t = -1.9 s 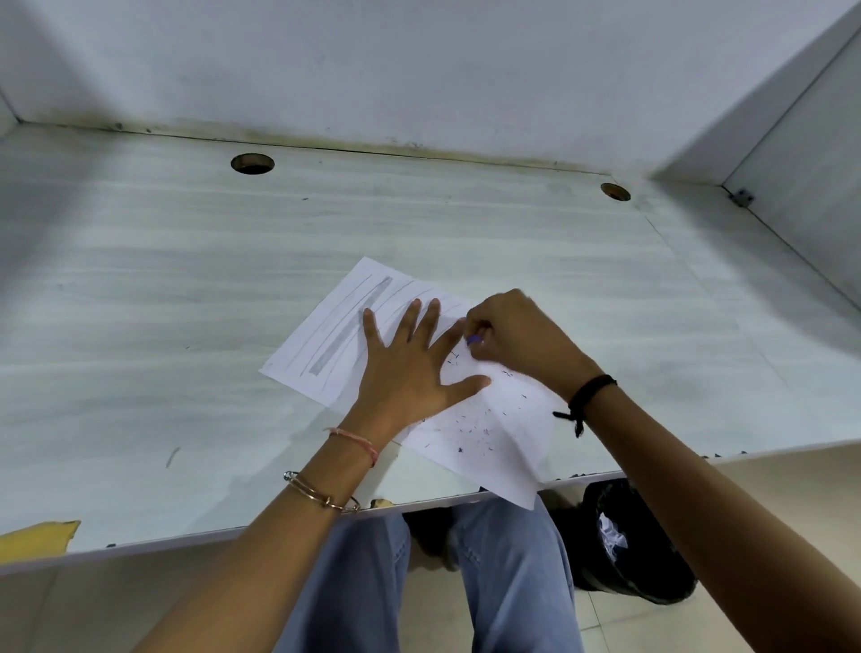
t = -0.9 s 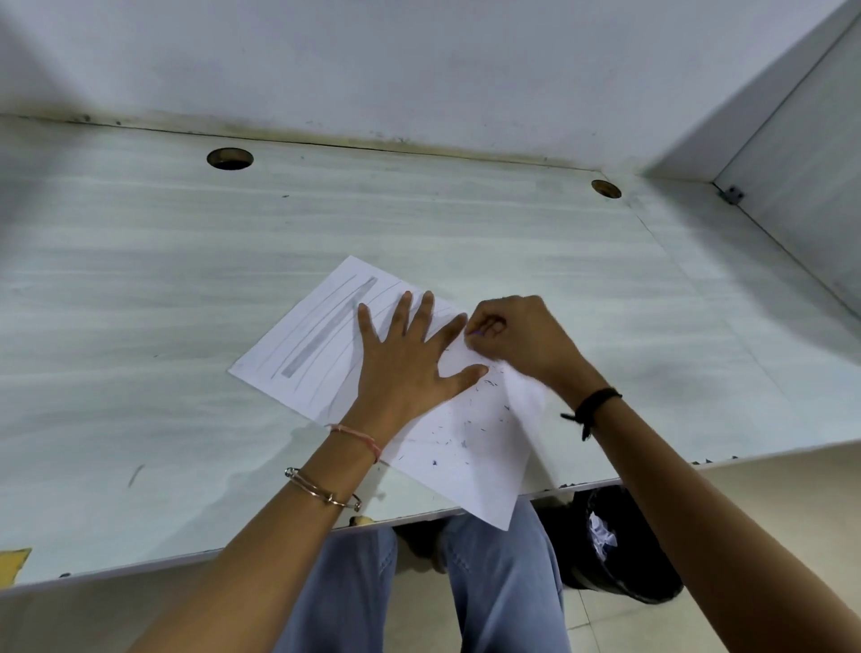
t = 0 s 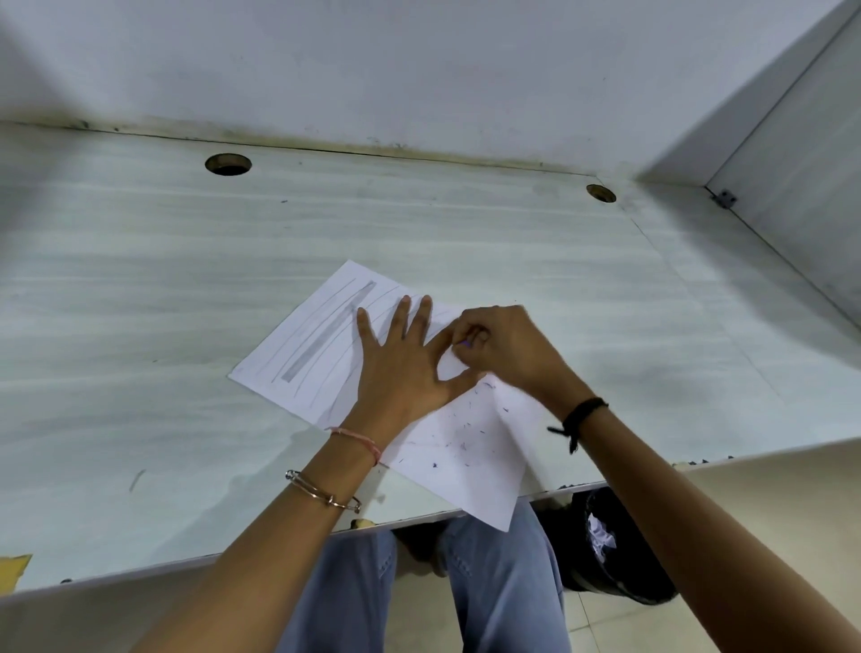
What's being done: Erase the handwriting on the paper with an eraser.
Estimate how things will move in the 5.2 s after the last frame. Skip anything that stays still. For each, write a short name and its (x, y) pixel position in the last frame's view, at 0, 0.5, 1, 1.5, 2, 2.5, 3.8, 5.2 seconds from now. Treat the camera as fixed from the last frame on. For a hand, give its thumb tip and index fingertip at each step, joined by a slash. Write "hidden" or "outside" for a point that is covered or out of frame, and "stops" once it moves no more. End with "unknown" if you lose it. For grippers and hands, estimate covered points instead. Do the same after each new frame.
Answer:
white paper sheet with pencil lines: (401, 381) (400, 380) (403, 380) (414, 381) (428, 378) stops
small purple eraser: (468, 342) (493, 327) (516, 314) (462, 361) (450, 386) (431, 413) (424, 424) (426, 411)
left hand: (483, 367)/(460, 312) (481, 367)/(460, 311) (479, 369)/(459, 311) (427, 304)/(446, 305) (412, 381)/(432, 350) (416, 378)/(431, 337) stops
right hand: (469, 352)/(463, 353) (507, 335)/(501, 334) (517, 322)/(510, 321) (456, 369)/(449, 370) (438, 398)/(429, 391) (444, 423)/(425, 411) (442, 428)/(428, 434) (440, 417)/(433, 417)

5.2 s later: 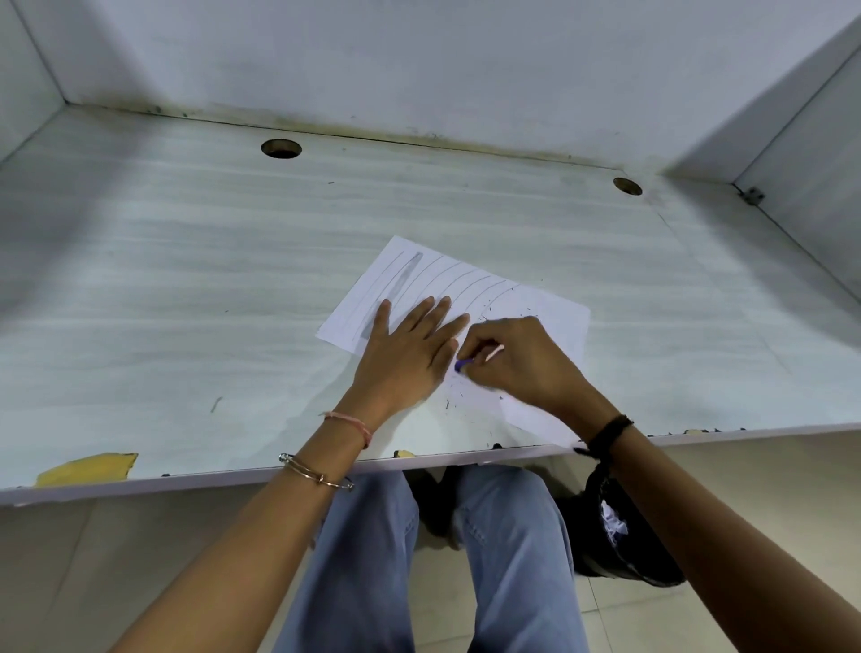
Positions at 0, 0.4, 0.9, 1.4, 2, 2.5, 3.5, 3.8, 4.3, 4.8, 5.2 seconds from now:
white paper sheet with pencil lines: (464, 334) (465, 335) (466, 338) (464, 336) (464, 338) (464, 338) (461, 354) stops
small purple eraser: (461, 364) (466, 379) (474, 346) (475, 333) (469, 337) (479, 324) (490, 322) (497, 318) (483, 333) (479, 341) (492, 314)
left hand: (453, 336)/(464, 306) (452, 338)/(465, 305) (489, 382)/(465, 306) (487, 380)/(465, 306) (488, 382)/(467, 307) (488, 381)/(467, 306) (498, 372)/(476, 302) stops
right hand: (473, 370)/(467, 369) (477, 383)/(469, 381) (477, 357)/(471, 354) (483, 343)/(478, 343) (476, 345)/(471, 344) (484, 333)/(479, 334) (496, 332)/(490, 330) (504, 326)/(498, 326) (494, 341)/(486, 340) (488, 347)/(480, 346) (498, 320)/(492, 322)

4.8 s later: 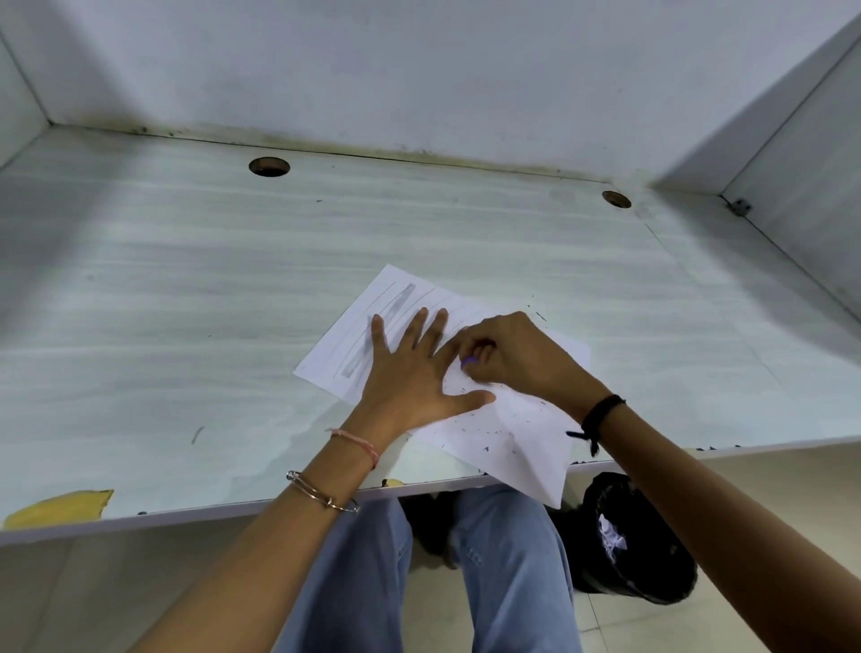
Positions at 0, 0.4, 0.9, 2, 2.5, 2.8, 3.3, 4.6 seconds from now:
small purple eraser: (470, 361) (482, 332) (489, 349) (491, 332) (506, 328) (501, 329) (491, 336) hidden
left hand: (489, 391)/(467, 320) (488, 391)/(462, 315) (489, 389)/(463, 317) (498, 378)/(474, 314) (499, 377)/(475, 312) (498, 377)/(474, 313) (501, 377)/(475, 313) (510, 363)/(482, 306)
right hand: (478, 367)/(470, 365) (489, 339)/(482, 341) (492, 358)/(490, 358) (496, 342)/(488, 341) (512, 336)/(505, 336) (506, 335)/(500, 338) stops

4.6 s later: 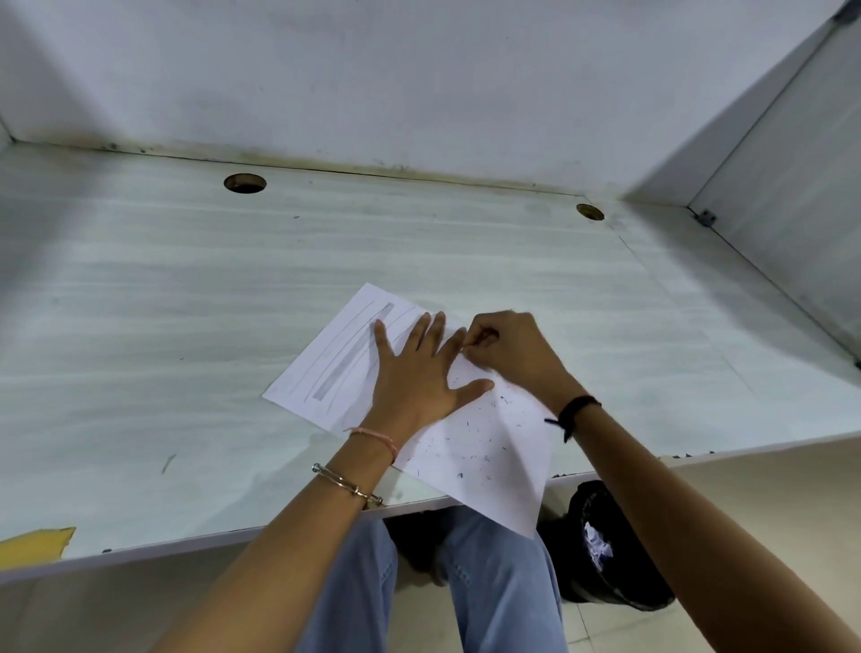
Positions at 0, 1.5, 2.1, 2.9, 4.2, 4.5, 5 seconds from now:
white paper sheet with pencil lines: (421, 397) (433, 382) (441, 376) stops
small purple eraser: hidden (459, 363) (427, 400) (422, 424) (430, 440) (441, 388) (427, 386)
left hand: (490, 377)/(462, 321) (426, 347)/(435, 334) (413, 385)/(423, 347) (413, 384)/(424, 345) (412, 383)/(424, 346) (444, 402)/(424, 348) (453, 418)/(423, 340)
right hand: (480, 352)/(474, 353) (458, 367)/(452, 363) (432, 407)/(427, 401) (424, 428)/(425, 426) (434, 445)/(433, 442) (445, 390)/(445, 388) (433, 386)/(435, 386)

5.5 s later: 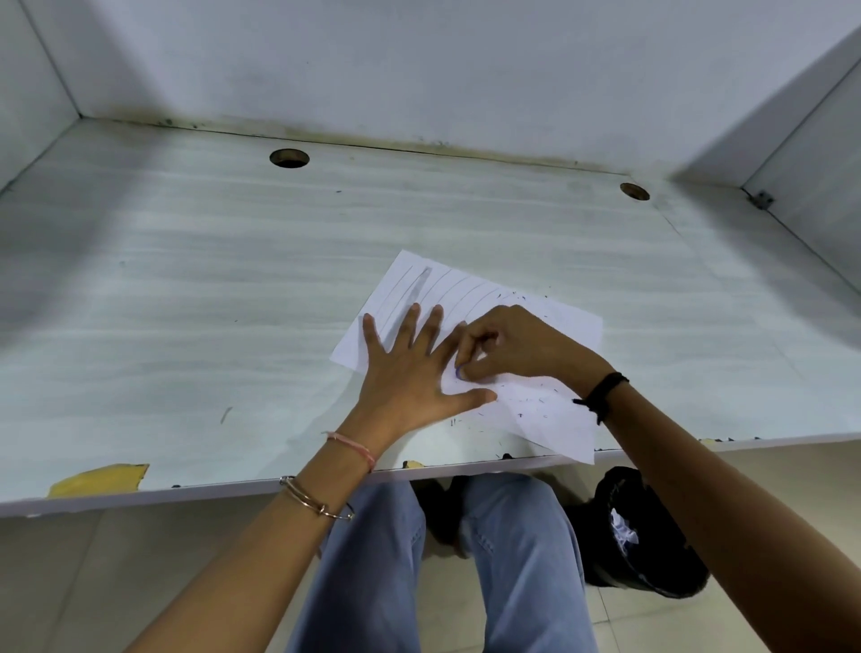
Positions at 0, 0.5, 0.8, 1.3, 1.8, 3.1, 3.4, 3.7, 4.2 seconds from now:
small purple eraser: (460, 373) (462, 369) (461, 369) (470, 355) (478, 343) (488, 319) (489, 318) (482, 326) (492, 317)
left hand: (489, 390)/(464, 316) (490, 389)/(466, 316) (490, 391)/(467, 316) (490, 390)/(464, 315) (488, 389)/(462, 315) (500, 365)/(475, 302) stops
right hand: (468, 368)/(468, 366) (469, 364)/(471, 364) (468, 367)/(469, 365) (470, 361)/(472, 360) (483, 346)/(482, 345) (490, 327)/(485, 324) (492, 326)/(488, 324) (488, 331)/(483, 330) (498, 324)/(491, 323)

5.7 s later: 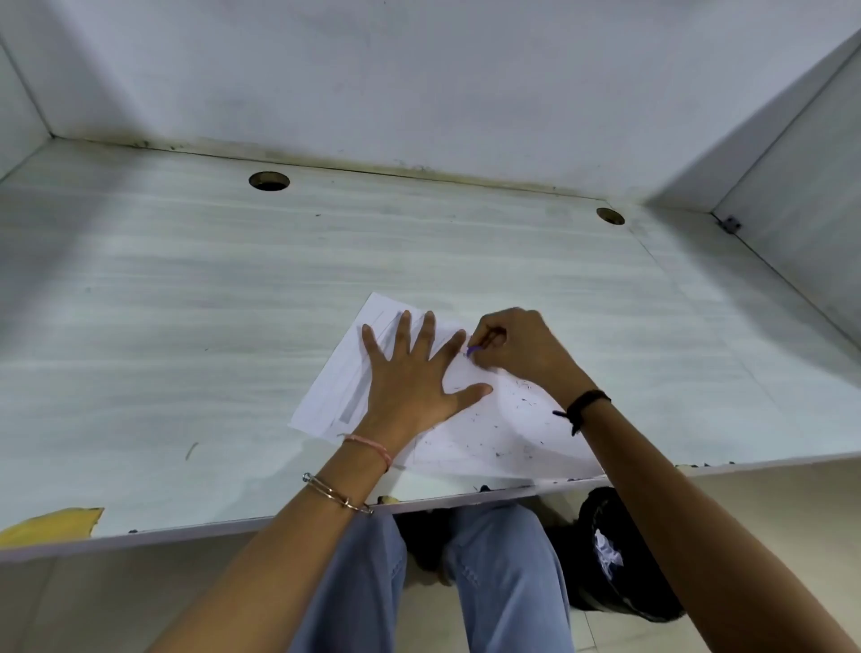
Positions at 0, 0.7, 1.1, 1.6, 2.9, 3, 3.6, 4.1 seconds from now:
white paper sheet with pencil lines: (449, 399) (447, 403) (446, 401) (445, 402) (445, 403) (446, 401) (471, 372) (469, 369)
small purple eraser: (472, 350) (472, 348) (478, 340) (474, 348) hidden hidden (447, 381) (442, 377)
left hand: (487, 385)/(460, 324) (486, 384)/(460, 325) (487, 383)/(460, 326) (488, 381)/(468, 324) (482, 374)/(465, 325) (466, 357)/(460, 319) (433, 355)/(442, 333) (428, 359)/(438, 324)
right hand: (480, 357)/(475, 355) (481, 354)/(475, 351) (483, 347)/(481, 345) (480, 350)/(479, 347) (495, 332)/(493, 332) (478, 358)/(478, 355) (455, 388)/(445, 379) (444, 387)/(443, 383)

